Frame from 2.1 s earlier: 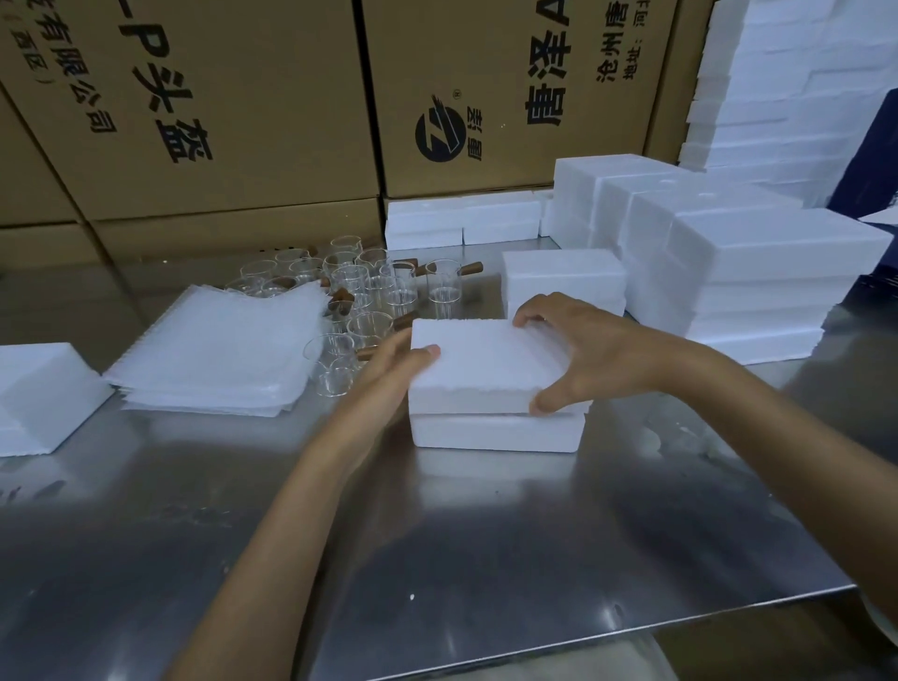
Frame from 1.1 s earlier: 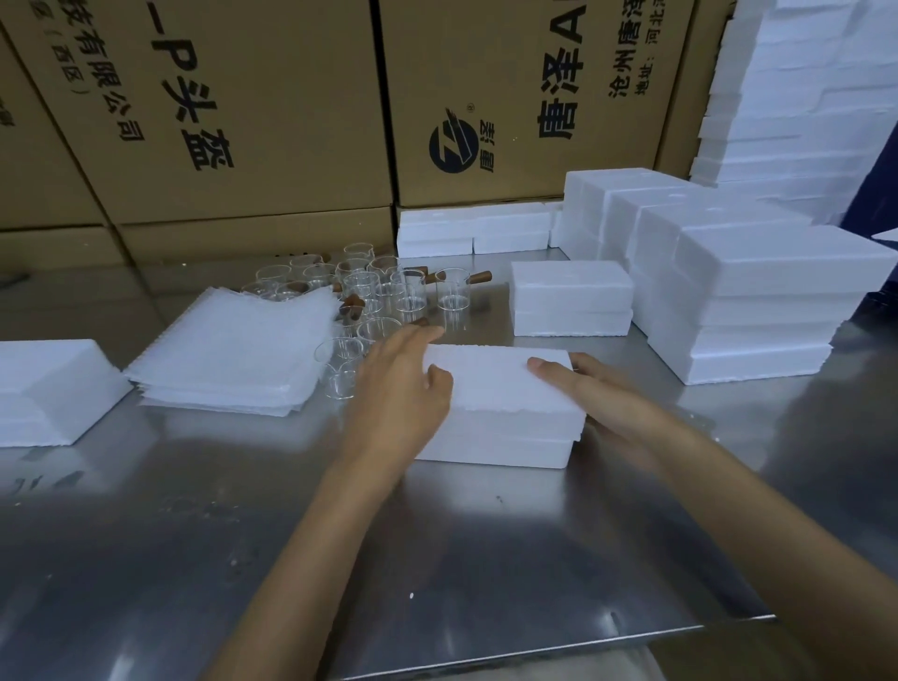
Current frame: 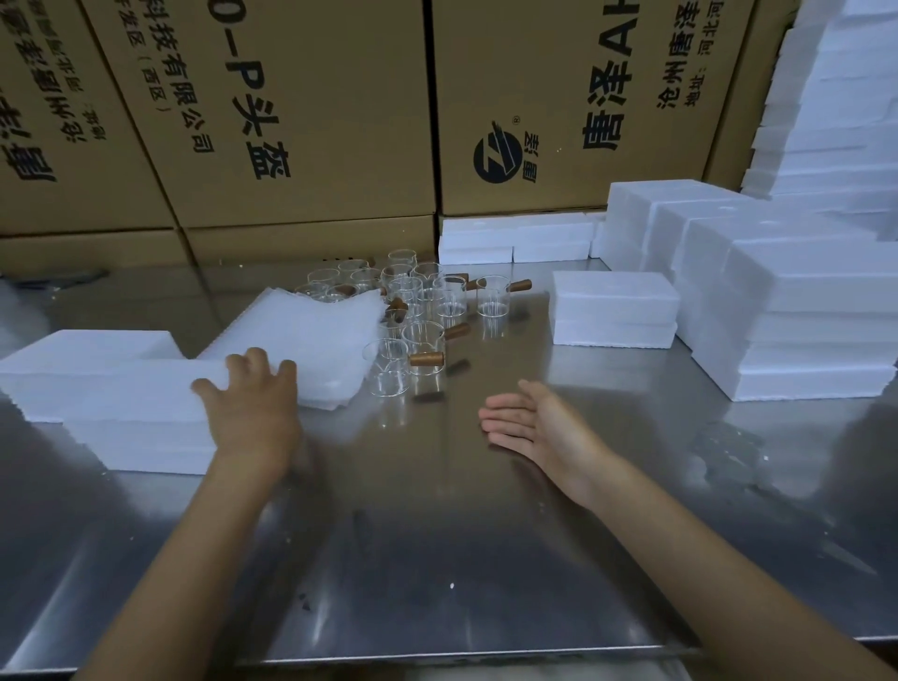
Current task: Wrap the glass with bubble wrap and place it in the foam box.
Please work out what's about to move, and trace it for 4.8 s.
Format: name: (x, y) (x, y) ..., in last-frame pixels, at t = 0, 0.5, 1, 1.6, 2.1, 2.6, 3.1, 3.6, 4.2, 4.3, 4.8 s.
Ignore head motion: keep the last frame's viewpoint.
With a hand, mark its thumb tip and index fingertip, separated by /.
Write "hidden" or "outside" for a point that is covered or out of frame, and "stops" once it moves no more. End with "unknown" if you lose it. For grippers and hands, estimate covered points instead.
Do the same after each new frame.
white foam box lid: (154, 402) (137, 366) (158, 364) stops
white foam box base: (157, 449) (124, 408) (164, 414) stops
white foam box lid: (613, 295) (613, 295) (613, 295) (612, 293) (589, 338) (590, 315) (583, 311) stops
white foam box base: (613, 334) (613, 334) (613, 334) (606, 335) (580, 410) (583, 390) (572, 412) (529, 411) stops
glass cup with wooden handle: (389, 368) (389, 368) (389, 368) (389, 368) (389, 368) (389, 368) (393, 367) (397, 365) (518, 324) (530, 330) (543, 336)
closed white foam box: (81, 362) (53, 347) (171, 301) stops
left hand: (278, 407)/(282, 363) (221, 396)/(220, 331) (449, 351)/(457, 305) (556, 349)/(553, 306) (510, 394)/(499, 346) (524, 352)/(519, 335) (450, 359)/(444, 339) (417, 381)/(398, 346) (539, 311)/(508, 305) (539, 319)/(511, 306) (545, 370)/(527, 304)
right hand: (519, 385)/(485, 408) (514, 395)/(486, 412) (616, 357)/(625, 341) (646, 348)/(661, 316) (647, 422)/(642, 362) (638, 419)/(614, 366) (681, 419)/(609, 411) (627, 431)/(564, 406) (491, 353)/(532, 316) (497, 351)/(540, 320) (549, 336)/(533, 342)

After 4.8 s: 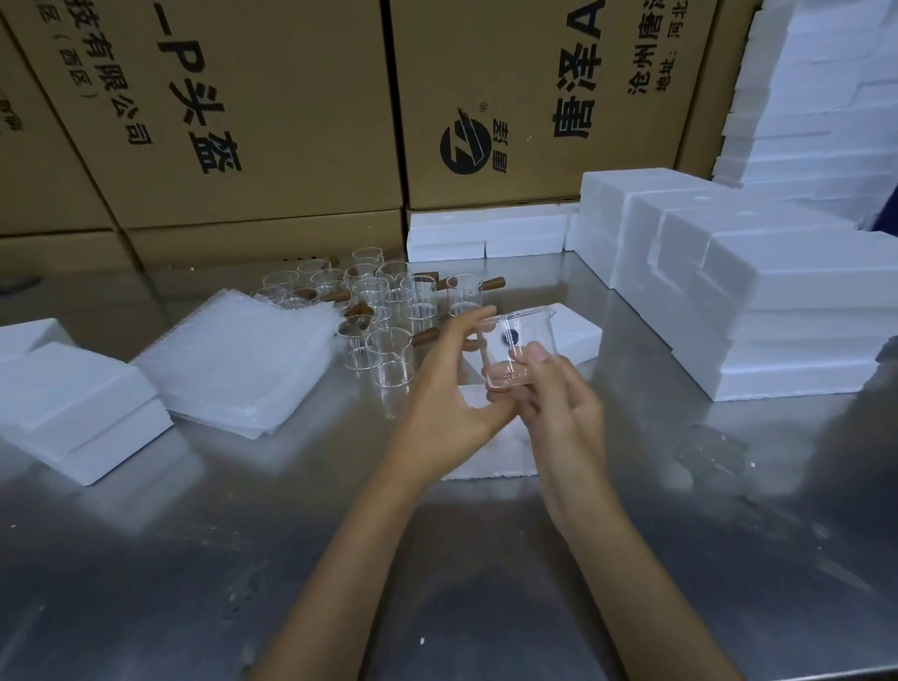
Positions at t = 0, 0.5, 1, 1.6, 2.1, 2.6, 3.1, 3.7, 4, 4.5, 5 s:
glass cup with wooden handle: (516, 348) (526, 346) (525, 338) (499, 350) (508, 351) (503, 336) (530, 335) (499, 336) (436, 329) (522, 364) (529, 352)
bubble wrap sheet: (239, 355) (239, 355) (239, 355) (239, 355) (239, 355) (239, 355) (228, 355) (301, 342) (399, 374) (423, 369) (454, 431)
left hand: (520, 384)/(498, 311) (498, 373)/(495, 300) (519, 373)/(498, 306) (516, 382)/(501, 321) (521, 388)/(490, 311) (527, 358)/(485, 300) (302, 322)/(308, 300) (286, 315)/(306, 323) (388, 342)/(405, 348) (391, 335)/(402, 340) (485, 374)/(484, 385)
right hand: (523, 349)/(506, 354) (488, 376)/(550, 340) (547, 342)/(513, 346) (545, 339)/(553, 330) (560, 355)/(559, 347) (539, 365)/(526, 377) (558, 369)/(558, 369) (528, 374)/(526, 378) (483, 370)/(476, 366) (559, 386)/(568, 391) (557, 385)/(540, 404)

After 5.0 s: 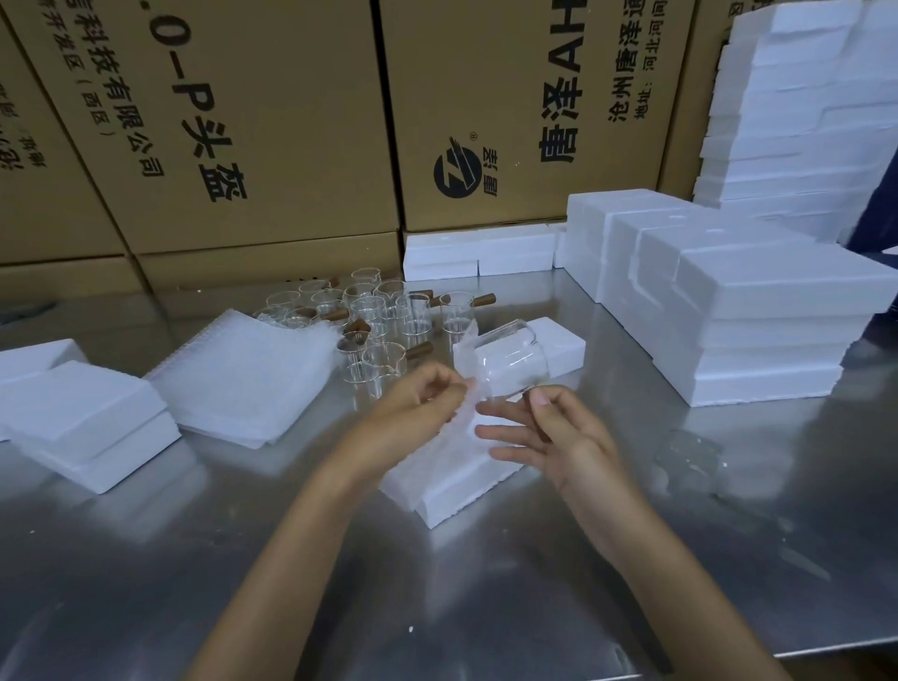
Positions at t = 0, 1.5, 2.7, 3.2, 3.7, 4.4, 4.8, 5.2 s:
glass cup with wooden handle: (508, 361) (473, 346) (483, 338) (473, 352) (469, 358) (397, 384) (426, 377) (533, 433)
bubble wrap sheet: (442, 435) (447, 459) (425, 305) (478, 343) (515, 399) (452, 362) (474, 337) (586, 386)
left hand: (469, 382)/(468, 392) (446, 402)/(453, 419) (449, 353)/(469, 362) (416, 333)/(416, 281) (490, 372)/(486, 351) (400, 325)/(380, 332) (450, 357)/(445, 338) (564, 471)/(534, 401)
right hand: (534, 390)/(519, 408) (513, 389)/(503, 394) (494, 365)/(480, 373) (484, 378)/(458, 379) unknown

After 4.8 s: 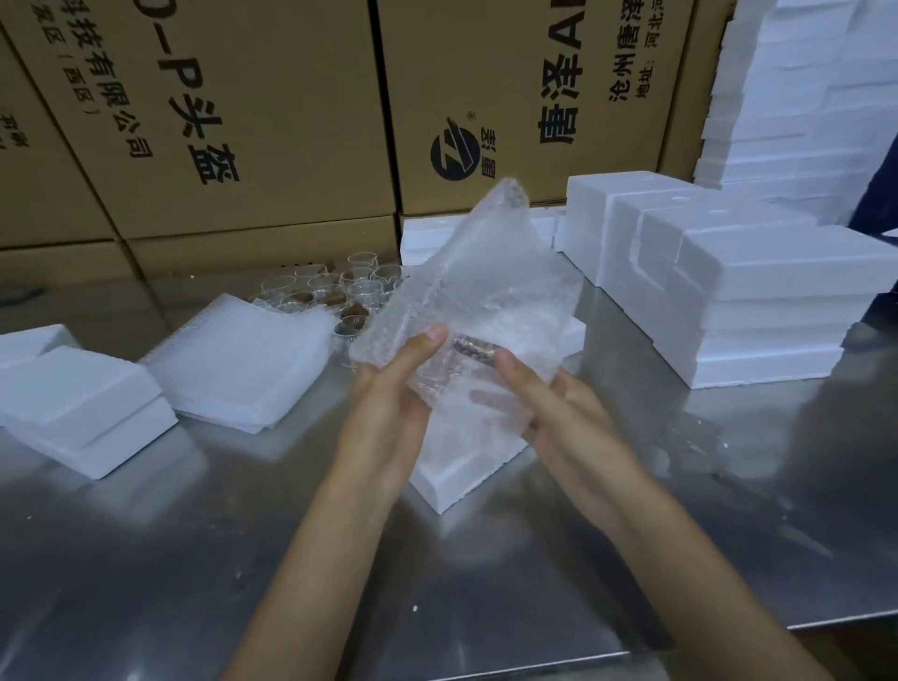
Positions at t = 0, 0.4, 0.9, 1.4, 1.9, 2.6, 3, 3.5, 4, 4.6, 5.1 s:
white foam box lid: (568, 336) (568, 336) (568, 336) (568, 336) (568, 336) (568, 336) (568, 336) (568, 336) (509, 336) (539, 347) (425, 361)
glass cup with wooden handle: (428, 358) (537, 413) (521, 447) (494, 460) (479, 467) (483, 462) (433, 371) (428, 391) (428, 386) (428, 386) hidden
bubble wrap sheet: (477, 316) (592, 364) (550, 404) (515, 436) (486, 464) (502, 459) (444, 371) (436, 391) (435, 386) (435, 386) hidden
left hand: (453, 337)/(446, 319) (568, 451)/(537, 382) (534, 448)/(526, 406) (473, 454)/(494, 429) (449, 451)/(472, 447) (501, 496)/(471, 482) (448, 396)/(423, 351) (423, 409)/(398, 357) (406, 389)/(402, 353) (397, 385)/(400, 358) (334, 357)/(382, 353)
right hand: (494, 357)/(490, 348) (579, 377)/(578, 379) (546, 422)/(549, 416) (538, 435)/(533, 413) (505, 492)/(488, 463) (544, 451)/(544, 423) (504, 363)/(490, 350) (486, 399)/(471, 382) (546, 361)/(516, 301) (532, 374)/(537, 312) (438, 399)/(423, 313)

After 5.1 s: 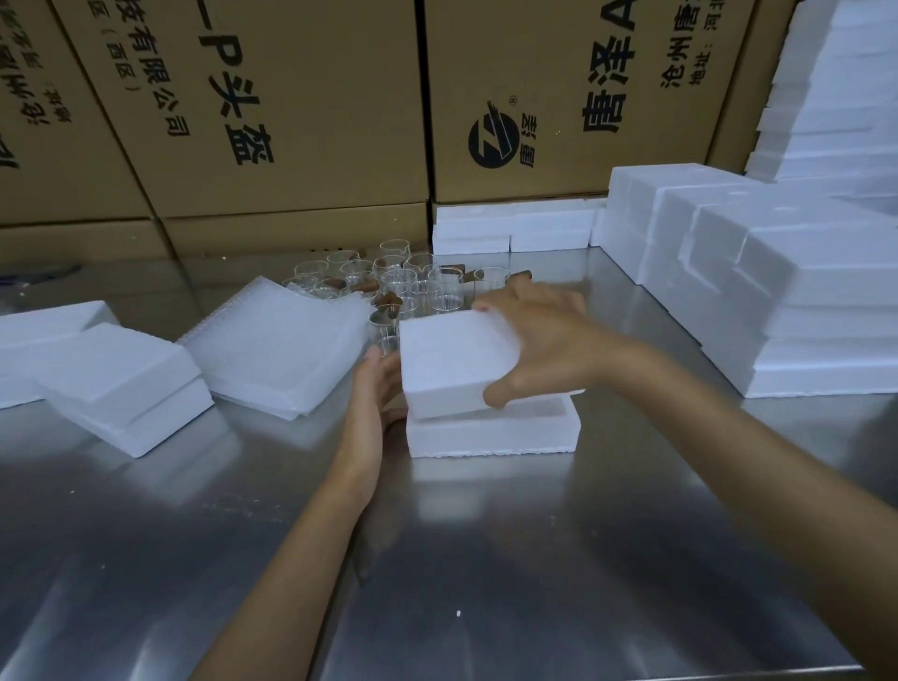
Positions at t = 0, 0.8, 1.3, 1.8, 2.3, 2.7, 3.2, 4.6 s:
white foam box lid: (116, 371) (116, 371) (116, 371) (116, 371) (116, 371) (103, 372) (84, 343) (87, 318)
white foam box base: (140, 418) (140, 418) (140, 418) (140, 418) (140, 418) (89, 418) hidden (142, 345)
white foam box lid: (484, 358) (496, 377) (493, 381) (478, 394) (403, 422) (215, 427) (120, 409) (88, 401)
white foam box base: (492, 427) (495, 439) (514, 442) (472, 460) (398, 488) (210, 489) (123, 492) (111, 473)
left hand: (376, 347)/(423, 345) (424, 362)/(418, 340) (516, 360)/(508, 335) (557, 373)/(513, 355) (497, 422)/(469, 350) (343, 440)/(326, 363) (227, 439)/(223, 374) (469, 367)/(465, 322)
right hand: (484, 396)/(469, 306) (482, 347)/(491, 304) (529, 355)/(530, 343) (544, 360)/(522, 357) (498, 374)/(467, 371) (507, 388)/(482, 396) (512, 394)/(485, 400) (506, 383)/(487, 384)

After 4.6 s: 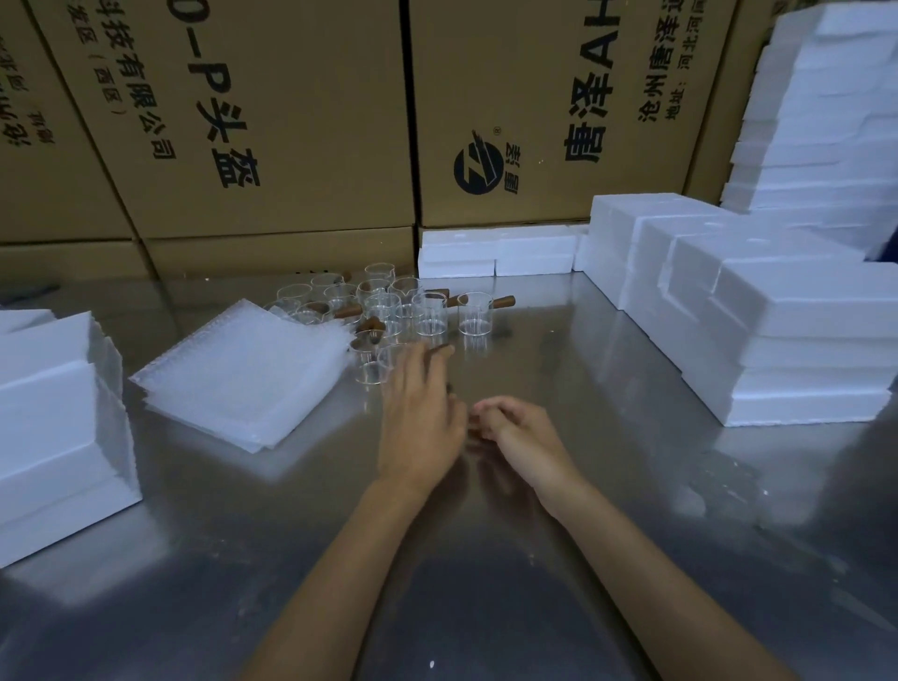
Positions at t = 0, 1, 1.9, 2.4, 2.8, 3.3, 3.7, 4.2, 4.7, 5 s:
white foam box lid: (814, 298) outside (616, 348) (525, 421) (529, 378) (491, 367) stops
white foam box base: (808, 351) (846, 352) (566, 387) (512, 460) (508, 457) (508, 457) (508, 457) (494, 452) (464, 423) (464, 423)
glass cup with wooden handle: (403, 368) (403, 368) (403, 368) (403, 368) (403, 368) (403, 368) (398, 373) (392, 378) (437, 348) (454, 354)
left hand: (450, 396)/(446, 350) (783, 359)/(734, 301) (530, 386)/(480, 334) (452, 422)/(419, 373) (474, 371)/(453, 348) (450, 384)/(440, 363) (403, 375)/(398, 353) (403, 377)/(394, 380) (430, 339)/(414, 348) (432, 350)/(431, 346)
right hand: (487, 412)/(469, 413) outside (616, 384)/(643, 335) (574, 459)/(580, 376) (574, 371)/(561, 367) (559, 388)/(562, 369) (575, 387)/(571, 375) (536, 425)/(527, 405) (467, 340)/(464, 348) (434, 357)/(449, 347)

